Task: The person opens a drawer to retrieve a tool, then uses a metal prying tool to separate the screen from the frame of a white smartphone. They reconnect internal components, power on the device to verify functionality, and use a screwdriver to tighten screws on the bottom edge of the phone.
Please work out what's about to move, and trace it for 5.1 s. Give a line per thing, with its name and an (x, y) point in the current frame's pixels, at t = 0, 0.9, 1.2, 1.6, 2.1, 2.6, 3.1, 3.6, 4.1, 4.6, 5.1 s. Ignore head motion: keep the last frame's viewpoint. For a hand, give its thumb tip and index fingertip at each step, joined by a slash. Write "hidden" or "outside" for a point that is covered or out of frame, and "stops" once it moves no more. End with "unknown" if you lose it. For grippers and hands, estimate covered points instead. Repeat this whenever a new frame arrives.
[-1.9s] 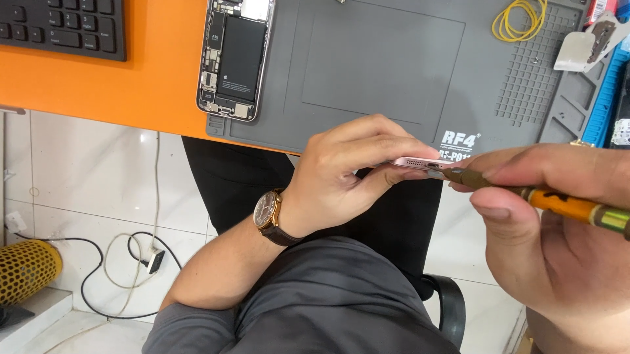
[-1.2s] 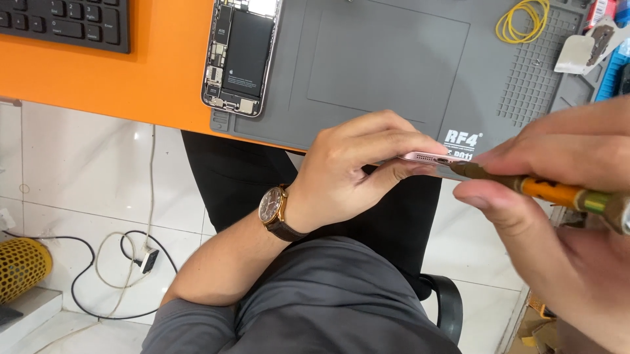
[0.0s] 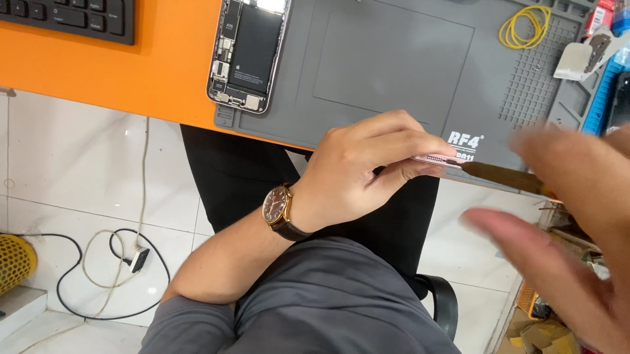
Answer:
rose gold smartphone with white front: (443, 160) (447, 164) (451, 159) (446, 154) (426, 141) (471, 166) (480, 164) (483, 167) (494, 176) (500, 184) (504, 183)
brass and orange precision screwdriver: (527, 182) (527, 181) (525, 185) (574, 167) (532, 174) (565, 265) (538, 248) (538, 247) (553, 247) (556, 250) (558, 258)
left hand: (435, 161)/(449, 157) (437, 163)/(454, 157) (440, 160)/(458, 151) (433, 153)/(449, 143) (420, 141)/(423, 133) (450, 152)/(470, 152) (460, 150)/(478, 153) (465, 153)/(480, 156) (479, 161)/(481, 169) (485, 166)/(489, 180) (496, 172)/(493, 183)
right hand: (493, 236)/(536, 174) (486, 229)/(559, 190) (518, 178)/(554, 171) (574, 179)/(577, 162) (512, 161)/(502, 167) (555, 257)/(539, 205) (553, 243)/(503, 189) (553, 252)/(495, 187) (551, 263)/(548, 235) (540, 292)/(527, 262) (537, 269)/(570, 234)

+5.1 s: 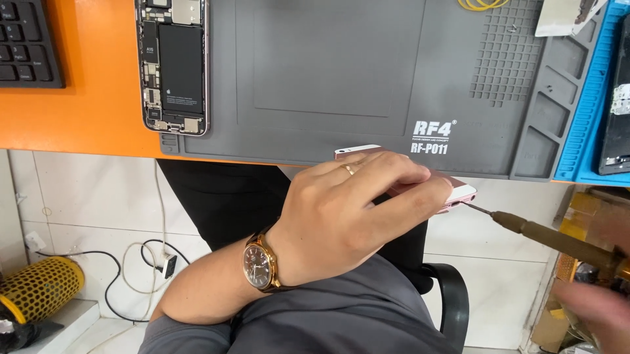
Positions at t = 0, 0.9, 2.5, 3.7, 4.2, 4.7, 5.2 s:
rose gold smartphone with white front: (452, 191) (423, 186) (381, 118) hidden (353, 121) (352, 108) (352, 108)
brass and orange precision screwdriver: (566, 244) (507, 261) hidden hidden hidden hidden hidden
left hand: (444, 176)/(437, 192) (455, 206)/(463, 207) (388, 149)/(400, 86) unknown
right hand: (540, 259)/(580, 215) (492, 296)/(553, 291) outside outside unknown

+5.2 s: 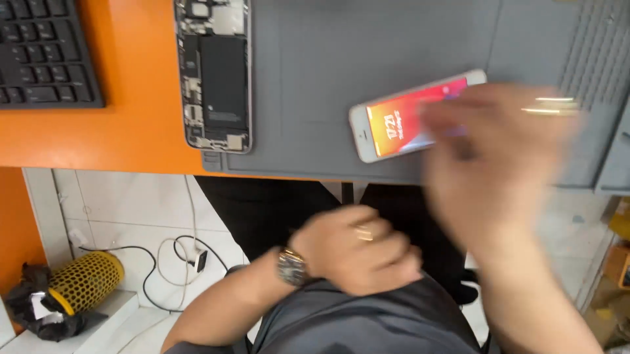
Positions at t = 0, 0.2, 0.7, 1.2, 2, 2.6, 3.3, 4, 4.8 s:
rose gold smartphone with white front: (415, 116) (415, 116) (416, 106) (427, 95) (418, 105) (383, 123) (417, 108) stops
small white cleaning wipe: hidden (408, 82) (409, 100) (363, 102) (372, 91) (381, 81) (498, 67) (544, 83) (602, 103)
left hand: (419, 264)/(410, 247) (337, 159)/(340, 142) (306, 135)/(330, 97) (308, 133)/(328, 102) (297, 146)/(339, 98) (305, 141)/(328, 93) (305, 142)/(353, 100) (307, 149)/(348, 102) (423, 223)/(390, 165)
right hand: (436, 123)/(415, 113) (420, 83)/(414, 87) (447, 110)/(417, 109) (378, 106)/(363, 114) (439, 120)/(408, 105) (390, 82)/(393, 98) (502, 70)/(504, 79) (437, 118)/(396, 124) (615, 90)/(623, 96)

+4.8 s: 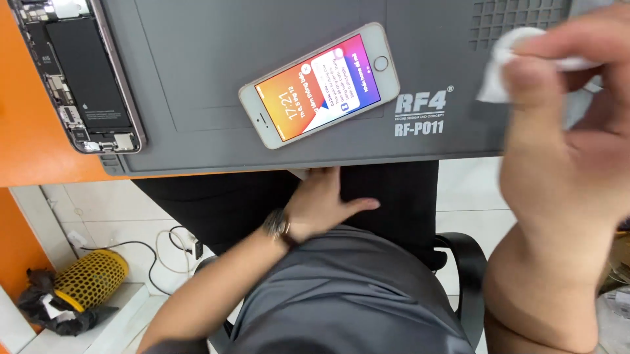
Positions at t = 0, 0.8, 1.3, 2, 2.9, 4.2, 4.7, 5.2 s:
rose gold smartphone with white front: (319, 87) (330, 87) (289, 117) (273, 139) (292, 157) (381, 145) (268, 95) (226, 180)
small white cleaning wipe: (510, 64) (542, 85) (519, 114) (232, 171) (345, 122) (426, 175) (355, 156) hidden
left hand: (376, 205)/(341, 146) (403, 113)/(361, 6) (355, 159)/(274, 34) (274, 193)/(215, 144) (284, 208)/(226, 151) (398, 237)/(391, 68) (240, 119)/outside (263, 276)/(157, 56)
right hand: (521, 48)/(531, 54) (567, 76)/(571, 78) (538, 101)/(572, 89) (272, 163)/(244, 183) (356, 101)/(352, 117) (409, 196)/(450, 190) (355, 167)/(366, 167) outside

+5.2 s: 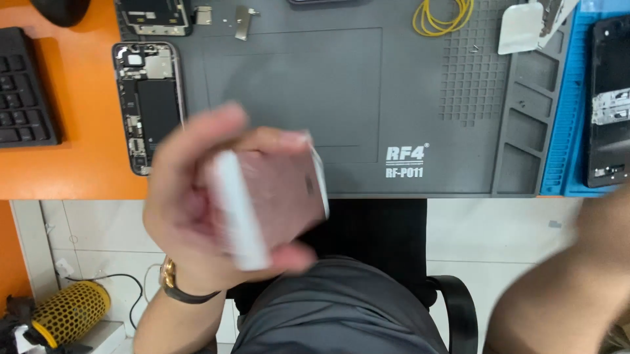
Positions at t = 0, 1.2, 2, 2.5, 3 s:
rose gold smartphone with white front: (271, 199) (338, 158) (302, 134) (288, 141) (295, 144)
left hand: (299, 260)/(250, 118) (396, 180)/(414, 180) (237, 155)/(267, 72) (231, 154)/(272, 85) (237, 158)/(276, 90)
right hand: (620, 186)/(623, 174) (388, 198)/(391, 179) (311, 207)/(312, 172) (280, 260)/(279, 174) (289, 277)/(279, 187)

